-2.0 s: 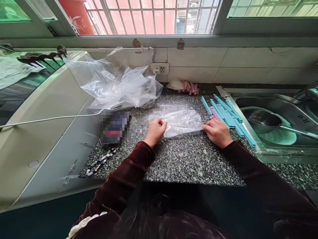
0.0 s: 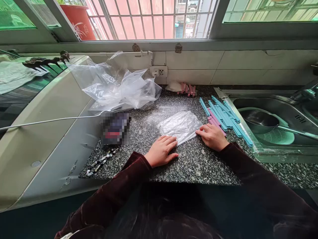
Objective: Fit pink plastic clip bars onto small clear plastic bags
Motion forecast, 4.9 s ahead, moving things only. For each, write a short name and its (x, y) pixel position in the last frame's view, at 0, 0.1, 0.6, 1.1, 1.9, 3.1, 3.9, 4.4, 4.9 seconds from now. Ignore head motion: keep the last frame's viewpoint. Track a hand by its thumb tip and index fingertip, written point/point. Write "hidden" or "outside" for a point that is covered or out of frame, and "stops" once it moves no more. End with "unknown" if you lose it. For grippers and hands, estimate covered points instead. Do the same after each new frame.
small clear plastic bag: (180, 127) (180, 127) (181, 128) (184, 138) (191, 148) (191, 134) (189, 133) (190, 133) (187, 133)
left hand: (178, 154)/(179, 143) (177, 151)/(177, 141) (178, 149)/(177, 149) (162, 136)/(168, 129) (170, 155)/(178, 143) (177, 133)/(176, 139) (177, 130)/(175, 134) (186, 137)/(186, 135) (187, 145)/(189, 142)
right hand: (201, 133)/(195, 132) (200, 133)/(194, 131) (183, 142)/(183, 143) (202, 141)/(196, 142) (211, 151)/(206, 150) (204, 141)/(204, 144) (205, 138)/(208, 143) (205, 133)/(203, 133) (201, 124)/(201, 125)

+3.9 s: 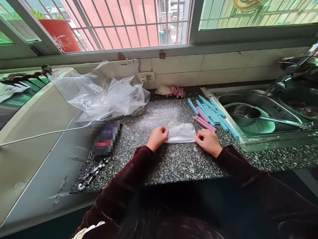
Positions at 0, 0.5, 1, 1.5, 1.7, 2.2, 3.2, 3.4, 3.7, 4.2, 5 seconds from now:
small clear plastic bag: (180, 133) (181, 133) (179, 133) (178, 132) (177, 133) (169, 129) (179, 133) (180, 137) (178, 141) (170, 142) (162, 141)
left hand: (168, 131)/(166, 135) (176, 137)/(177, 136) (179, 144)/(181, 141) (178, 143)/(179, 141) (180, 144)/(179, 139) (170, 132)/(169, 133) (187, 162)/(186, 153) (173, 132)/(167, 120) (175, 131)/(174, 134) (170, 132)/(172, 134) (163, 134)/(164, 128)
right hand: (196, 136)/(198, 140) (194, 131)/(193, 132) (190, 123)/(191, 125) (193, 142)/(194, 141) (190, 138)/(192, 139) (173, 134)/(173, 128) (188, 122)/(184, 122) (186, 127)/(184, 126) (188, 121)/(185, 120) (178, 127)/(181, 130) (206, 128)/(211, 130)

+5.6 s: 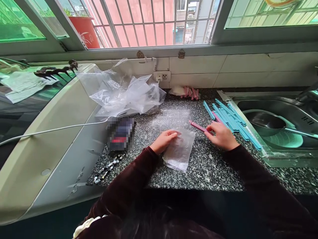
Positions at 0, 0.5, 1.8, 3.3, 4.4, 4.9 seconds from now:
small clear plastic bag: (179, 150) (179, 152) (178, 155) (180, 156) (176, 149) (175, 148)
pink plastic clip bar: (201, 129) (185, 134) (185, 136) (185, 135) (196, 130) (196, 128)
left hand: (180, 135)/(181, 135) (179, 136)/(182, 136) (182, 134)/(183, 137) (179, 129)/(179, 138) (169, 125)/(172, 132) (168, 123)/(171, 130)
right hand: (206, 131)/(208, 133) (190, 137)/(191, 137) (191, 139)/(190, 138) (190, 138)/(188, 136) (202, 131)/(200, 128) (204, 130)/(203, 126)

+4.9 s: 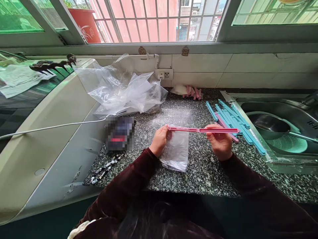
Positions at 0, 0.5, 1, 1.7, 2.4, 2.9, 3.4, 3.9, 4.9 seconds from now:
small clear plastic bag: (176, 150) (176, 150) (179, 148) (183, 150) (179, 150) (178, 151) (176, 149) (177, 150) (178, 154)
pink plastic clip bar: (199, 130) (199, 135) (212, 129) (201, 135) (197, 135) (195, 137) (192, 135) stops
left hand: (169, 124)/(172, 130) (172, 125)/(174, 133) (180, 133)/(179, 132) (182, 136)/(181, 138) (182, 135)/(181, 133) (180, 132)/(176, 135) (176, 130)/(172, 133) (178, 131)/(174, 135) (182, 133)/(175, 137)
right hand: (206, 132)/(206, 128) (198, 137)/(200, 132) (208, 130)/(209, 128) (201, 135)/(202, 134) (194, 137)/(196, 136) (193, 139)/(194, 138) (201, 137)/(201, 135) (201, 137)/(200, 135) (193, 138)/(192, 136)

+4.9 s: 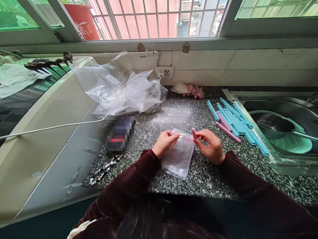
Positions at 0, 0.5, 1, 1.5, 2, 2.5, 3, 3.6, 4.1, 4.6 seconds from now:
small clear plastic bag: (178, 155) (177, 157) (178, 159) (179, 160) (179, 161) (181, 157) (186, 157) (180, 147) (178, 148) (183, 137)
pink plastic clip bar: (192, 136) (188, 136) (187, 137) (184, 137) (183, 138) (183, 137) (183, 137) (181, 130) (182, 132) (188, 122)
left hand: (182, 134)/(175, 137) (184, 133)/(178, 138) (183, 136)/(180, 139) (181, 139)/(181, 139) (181, 134)/(178, 140) (182, 137)/(179, 138) (182, 139)/(178, 139) (175, 129)/(172, 130) (176, 129)/(172, 132) (179, 135)/(173, 137)
right hand: (193, 139)/(193, 136) (190, 141)/(190, 138) (190, 141)/(188, 139) (188, 142)/(188, 141) (187, 141)/(185, 140) (183, 140)/(184, 140) (183, 139)/(184, 141) (191, 134)/(190, 132) (190, 135)/(191, 138) (195, 128)/(196, 129)

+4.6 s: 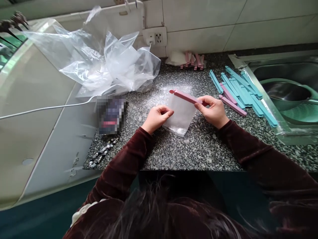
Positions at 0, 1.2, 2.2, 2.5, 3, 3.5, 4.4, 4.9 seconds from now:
small clear plastic bag: (181, 114) (174, 127) (173, 122) (173, 124) (177, 89) (177, 66) (179, 55) (175, 54)
pink plastic clip bar: (185, 97) (179, 109) (177, 106) (176, 107) (185, 81) (188, 59) (193, 53) (190, 56)
left hand: (176, 112)/(170, 115) (171, 107)/(168, 105) (169, 104)/(165, 104) (168, 103)/(165, 103) (180, 110)/(180, 106) (174, 83)/(175, 79) (178, 73)/(176, 67) (173, 86)/(172, 82)
right hand: (194, 103)/(195, 105) (187, 112)/(190, 112) (188, 108)/(189, 105) (187, 110)/(189, 110) (190, 92)/(192, 93) (190, 71)/(191, 73) (191, 61)/(193, 64) (175, 78)/(180, 82)

